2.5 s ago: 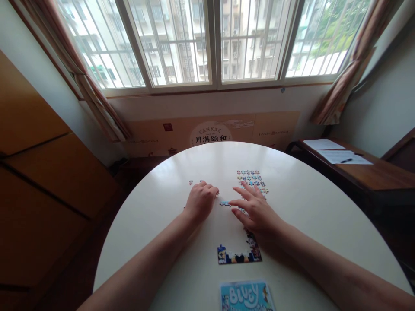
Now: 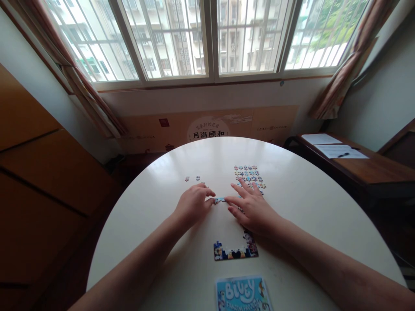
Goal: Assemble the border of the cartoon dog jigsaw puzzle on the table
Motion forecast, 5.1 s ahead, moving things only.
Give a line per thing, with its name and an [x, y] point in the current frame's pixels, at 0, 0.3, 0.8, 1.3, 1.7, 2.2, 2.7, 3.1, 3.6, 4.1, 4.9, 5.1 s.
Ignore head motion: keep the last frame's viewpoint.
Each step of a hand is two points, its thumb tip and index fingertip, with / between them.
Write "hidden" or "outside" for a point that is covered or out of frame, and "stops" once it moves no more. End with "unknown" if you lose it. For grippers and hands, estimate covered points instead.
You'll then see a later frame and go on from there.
left hand: [213, 199]/[216, 198] [213, 201]/[217, 199] [213, 200]/[216, 199] [212, 200]/[217, 203] [213, 200]/[214, 206] [190, 183]/[195, 182] [191, 192]/[191, 196] [194, 194]/[199, 195] [196, 185]/[197, 187] [187, 174]/[185, 191] [177, 172]/[180, 180] [181, 174]/[183, 179]

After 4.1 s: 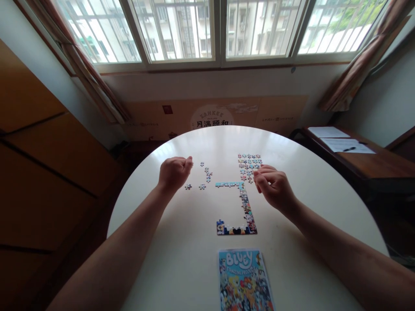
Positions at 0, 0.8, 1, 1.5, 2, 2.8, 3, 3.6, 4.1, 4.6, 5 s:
blue patterned edge puzzle piece: [208, 180] [208, 180] [208, 180] [208, 180] [208, 180] [206, 180] [199, 181] [195, 180] [192, 183] [216, 187] [217, 186]
left hand: [191, 158]/[189, 174] [182, 156]/[184, 163] [185, 158]/[187, 163] [184, 165]/[193, 164] [187, 167]/[196, 167] [200, 178]/[208, 181] [195, 179]/[200, 181] [192, 179]/[195, 181] [188, 181]/[190, 183] [210, 188]/[215, 189] [211, 187]/[217, 189]
right hand: [255, 173]/[265, 195] [252, 186]/[266, 205] [252, 189]/[266, 206] [250, 190]/[266, 205] [248, 190]/[262, 206] [248, 189]/[261, 206] [247, 189]/[260, 206] [247, 188]/[259, 206] [252, 181]/[259, 201] [244, 181]/[252, 198] [242, 183]/[248, 198]

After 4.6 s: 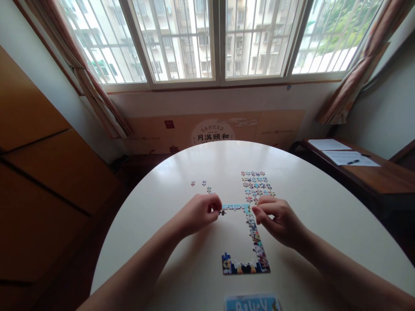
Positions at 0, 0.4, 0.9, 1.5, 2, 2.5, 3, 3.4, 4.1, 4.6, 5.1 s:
left hand: [215, 213]/[221, 214] [216, 211]/[222, 213] [216, 209]/[221, 210] [219, 214]/[223, 214] [220, 212]/[224, 214] [221, 211]/[227, 218] [220, 209]/[225, 213] [217, 208]/[218, 209] [212, 208]/[224, 215] [186, 188]/[194, 191] [185, 194]/[192, 192]
right hand: [254, 208]/[263, 227] [251, 209]/[258, 227] [250, 210]/[258, 227] [249, 211]/[255, 229] [248, 212]/[255, 229] [248, 213]/[255, 230] [251, 210]/[256, 227] [257, 204]/[261, 222] stops

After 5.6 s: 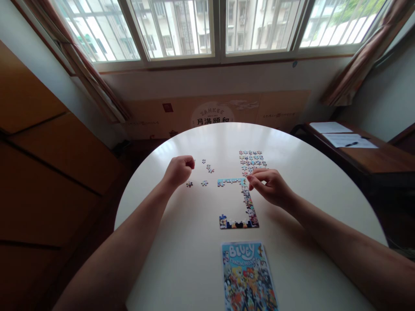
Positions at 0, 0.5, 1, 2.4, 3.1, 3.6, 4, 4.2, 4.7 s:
blue and purple edge puzzle piece: [204, 183] [204, 183] [206, 181] [230, 184] [225, 192] [217, 187] stops
left hand: [186, 169]/[192, 169] [203, 178]/[207, 177] [203, 184]/[207, 183] [231, 185]/[231, 182] [209, 176]/[219, 181] [207, 178]/[219, 182] stops
right hand: [248, 176]/[251, 191] [248, 176]/[251, 191] [248, 176]/[252, 191] [234, 189]/[235, 191] [228, 193]/[227, 197] [220, 187]/[219, 190] stops

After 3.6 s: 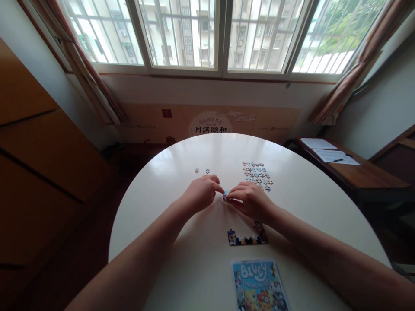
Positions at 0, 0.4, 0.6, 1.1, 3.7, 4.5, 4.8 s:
left hand: [214, 190]/[225, 195] [214, 192]/[226, 197] [214, 193]/[226, 197] [214, 193]/[227, 197] [198, 178]/[196, 182] [194, 171]/[198, 176] [200, 176]/[210, 174]
right hand: [228, 199]/[226, 203] [229, 201]/[227, 204] [229, 200]/[226, 203] [229, 201]/[227, 204] [267, 207]/[275, 210] unknown

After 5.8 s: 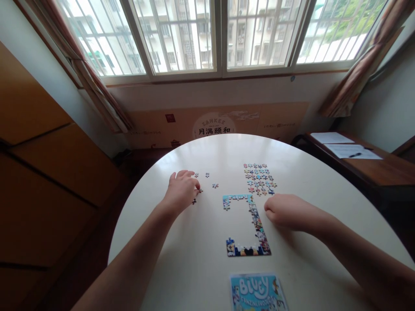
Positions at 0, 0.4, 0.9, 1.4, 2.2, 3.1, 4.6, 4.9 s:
multicolored edge puzzle piece: [200, 191] [201, 195] [227, 208] [228, 209] [229, 210] stops
left hand: [196, 190]/[199, 191] [198, 193]/[198, 195] [225, 209]/[226, 210] [225, 210]/[227, 211] [225, 211]/[229, 207] [229, 208]/[227, 207] [228, 208]/[216, 207] [229, 208]/[217, 208]

